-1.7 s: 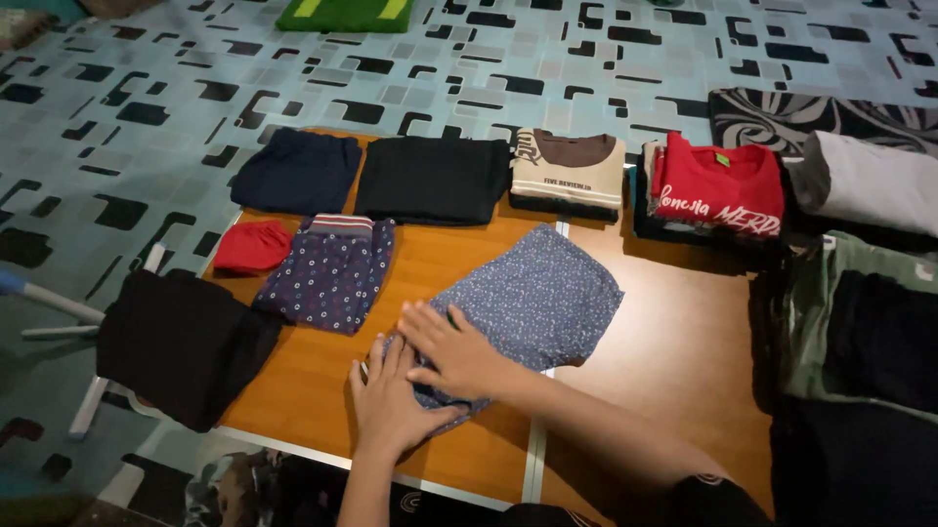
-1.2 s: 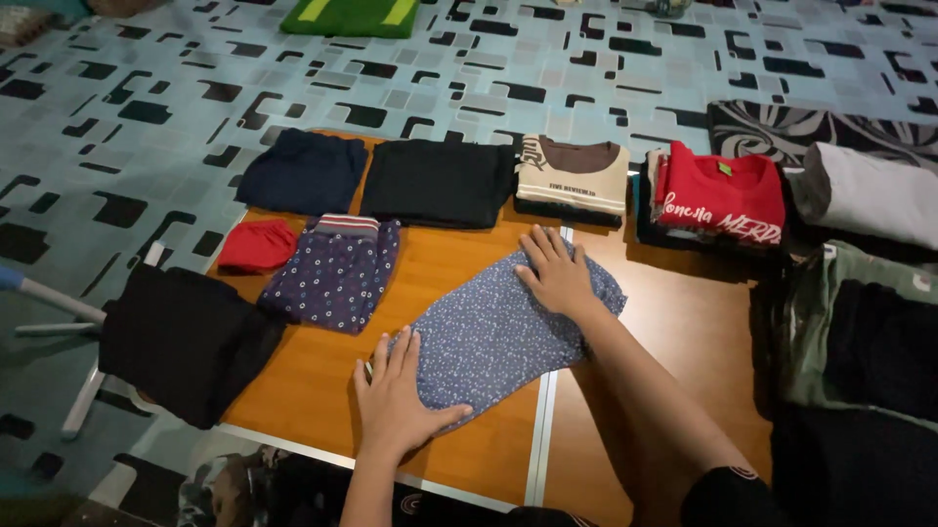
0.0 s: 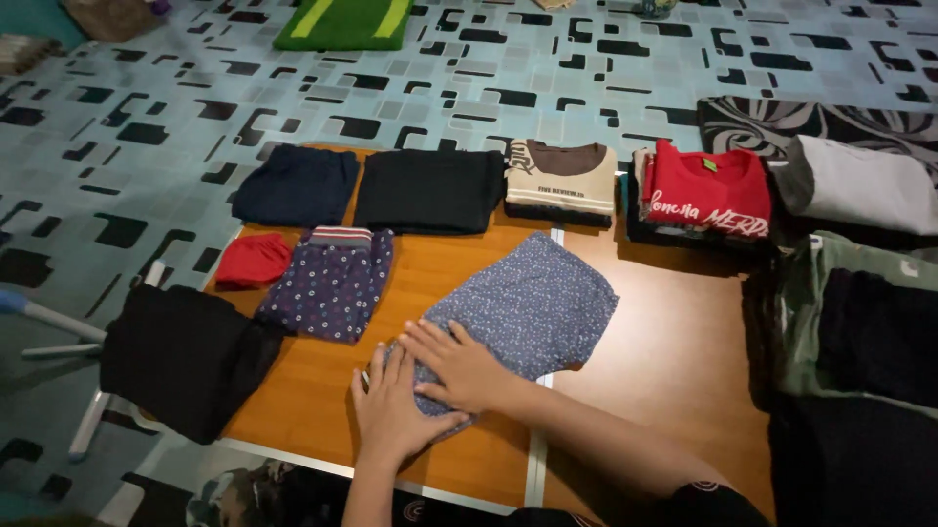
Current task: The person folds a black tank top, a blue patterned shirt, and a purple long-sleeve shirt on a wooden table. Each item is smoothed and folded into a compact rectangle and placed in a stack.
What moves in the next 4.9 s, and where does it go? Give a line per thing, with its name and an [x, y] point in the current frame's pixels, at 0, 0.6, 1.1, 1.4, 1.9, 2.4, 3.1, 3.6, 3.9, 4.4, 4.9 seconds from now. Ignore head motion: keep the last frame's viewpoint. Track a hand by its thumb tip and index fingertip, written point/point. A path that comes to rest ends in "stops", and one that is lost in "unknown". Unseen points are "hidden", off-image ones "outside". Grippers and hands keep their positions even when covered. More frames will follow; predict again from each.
blue patterned shorts with mustard waistband: [498, 328] [487, 336] [488, 333] [487, 335] [487, 334] [503, 327] [483, 337] [489, 332] [489, 343] [496, 350] [531, 327]
left hand: [467, 411]/[409, 341] [469, 414]/[410, 340] [469, 413]/[410, 340] [469, 414]/[409, 340] [470, 413]/[409, 339] [468, 413]/[409, 341] [469, 415]/[408, 339] [468, 415]/[407, 340] [441, 386]/[403, 341] [450, 349]/[462, 355] [474, 336]/[475, 339]
right hand: [415, 385]/[404, 332] [479, 303]/[482, 260] [487, 298]/[484, 268] [493, 296]/[502, 258] [490, 305]/[488, 268] [431, 374]/[424, 318] [482, 311]/[489, 267] [491, 291]/[490, 260] [501, 298]/[513, 257] [457, 440]/[427, 422] [567, 312]/[534, 324]

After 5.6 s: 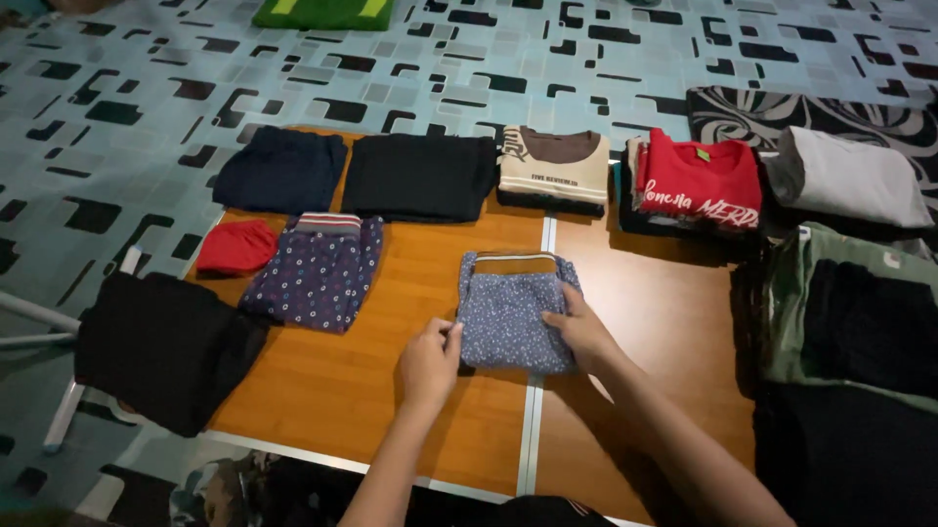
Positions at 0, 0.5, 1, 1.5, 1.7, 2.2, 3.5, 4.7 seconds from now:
left hand: [459, 328]/[451, 333] [462, 335]/[457, 340] [475, 359]/[467, 358] [469, 359]/[458, 371] [478, 361]/[465, 333] [490, 343]/[495, 308] [491, 345]/[485, 306] [530, 330]/[514, 292]
right hand: [535, 309]/[557, 273] [485, 333]/[498, 288] [507, 323]/[519, 279] [506, 325]/[516, 280] [506, 325]/[516, 280] [515, 323]/[512, 285] [495, 348]/[505, 301] [531, 327]/[523, 292]

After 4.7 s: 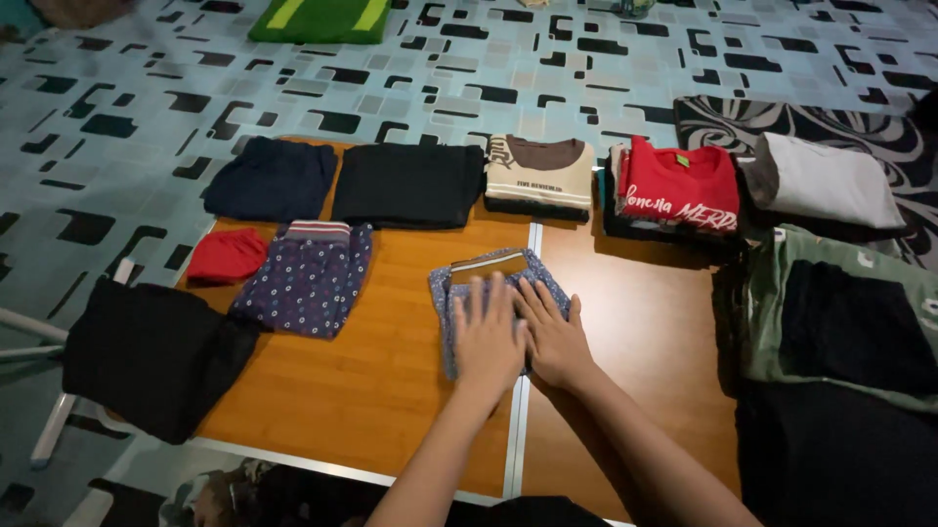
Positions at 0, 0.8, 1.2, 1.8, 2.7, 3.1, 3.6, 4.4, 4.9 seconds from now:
left hand: [518, 328]/[503, 291] [476, 347]/[470, 309] [473, 347]/[468, 309] [471, 347]/[466, 310] [471, 346]/[466, 309] [471, 346]/[465, 309] [471, 347]/[465, 309] [472, 348]/[465, 312] [477, 357]/[444, 349]
right hand: [520, 326]/[512, 292] [473, 353]/[469, 312] [494, 339]/[497, 298] [484, 352]/[481, 316] [492, 340]/[497, 298] [494, 334]/[497, 292] [496, 335]/[499, 295] [486, 351]/[481, 311] [528, 324]/[550, 301]

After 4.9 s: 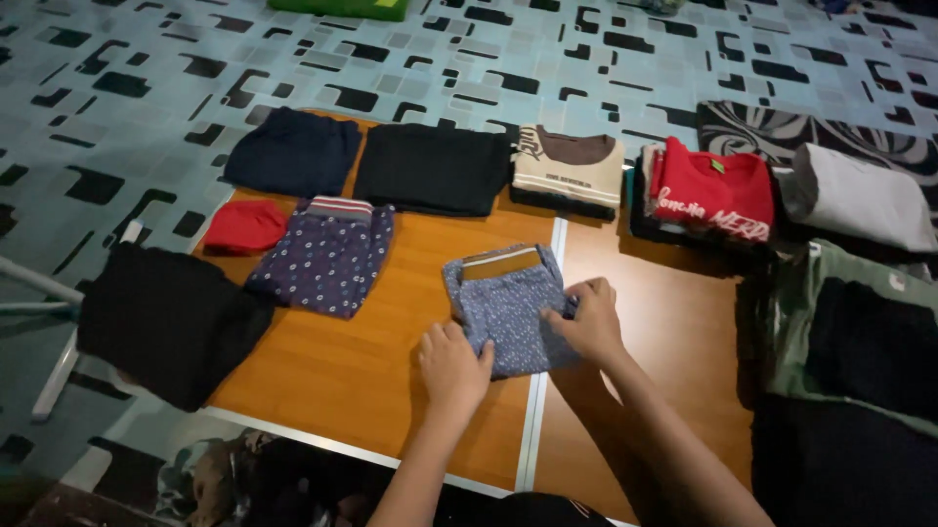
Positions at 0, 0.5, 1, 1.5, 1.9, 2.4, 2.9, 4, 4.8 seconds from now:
blue patterned shorts with mustard waistband: [510, 312] [373, 263] [342, 256] [331, 240] [341, 252] stops
dark purple pants: hidden hidden hidden hidden hidden hidden outside outside [190, 419]
left hand: [493, 347]/[459, 336] [332, 254]/[309, 240] [301, 266]/[291, 254] [288, 248]/[276, 228] [302, 259]/[294, 243] [264, 256]/[239, 234] [159, 509]/[161, 514] outside [161, 360]/[107, 270]
right hand: [545, 318]/[568, 297] [431, 275]/[441, 235] [378, 282]/[404, 225] [365, 246]/[395, 191] [363, 269]/[383, 209] [325, 320]/[316, 275] [345, 338]/[320, 306] [351, 339]/[330, 312] [324, 454]/[312, 414]

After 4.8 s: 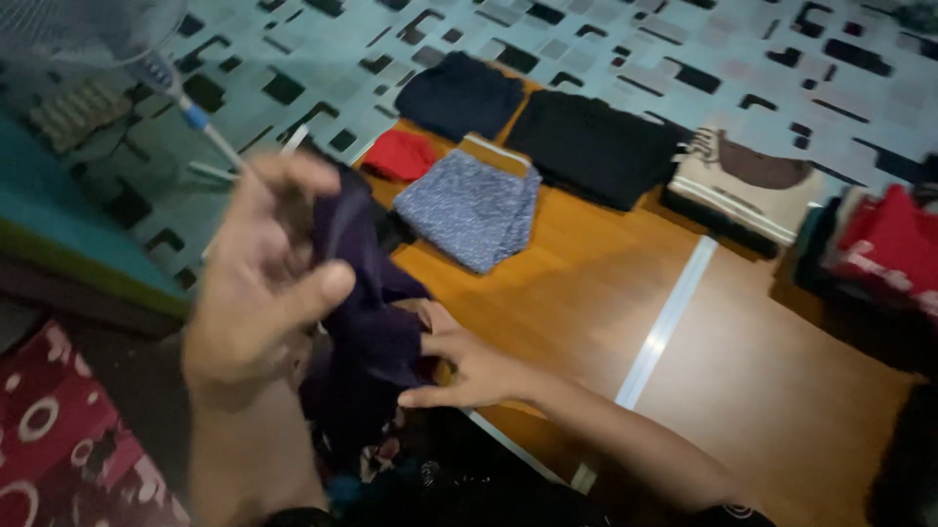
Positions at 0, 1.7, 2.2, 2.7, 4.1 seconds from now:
dark purple pants: [363, 315] [812, 283] outside [558, 357] [538, 364]
left hand: [341, 269]/[319, 191] [663, 68]/[663, 60] [626, 9]/outside [386, 277]/[398, 260] [376, 255]/[359, 243]

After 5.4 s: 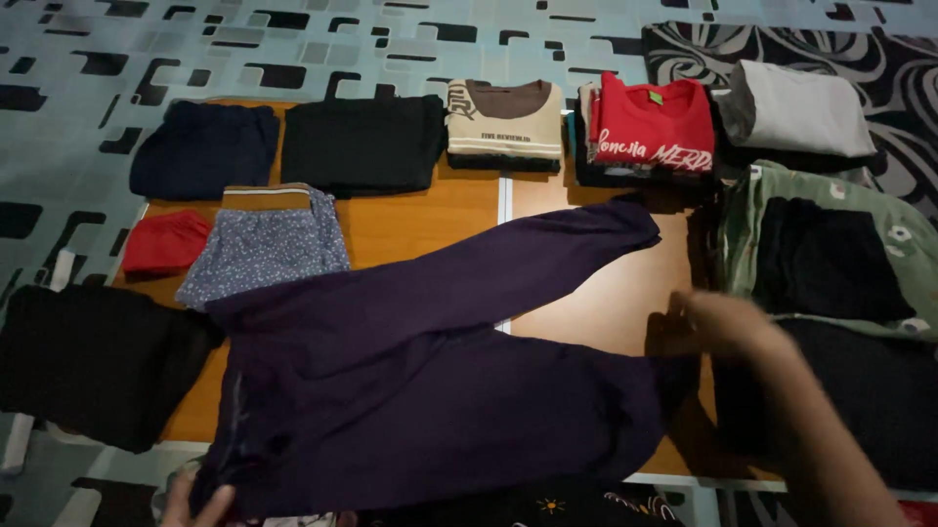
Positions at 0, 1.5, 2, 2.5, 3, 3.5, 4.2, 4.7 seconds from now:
dark purple pants: [425, 366] [432, 328] [423, 325] [420, 338] [426, 345] [429, 333] [441, 324] [427, 314]
left hand: [236, 489]/[206, 469] [153, 484]/[162, 440] [83, 405]/[82, 414] [141, 406]/[133, 398] [151, 418]/[159, 427] [237, 348]/[234, 342] [229, 357]/[218, 350] [92, 397]/[68, 353]
right hand: [670, 348]/[680, 327] [765, 216]/[774, 221] [752, 177]/[737, 164] [622, 274]/[604, 244] [704, 246]/[687, 216] [630, 206]/[630, 207] [676, 176]/[678, 168] [780, 149]/[776, 130]

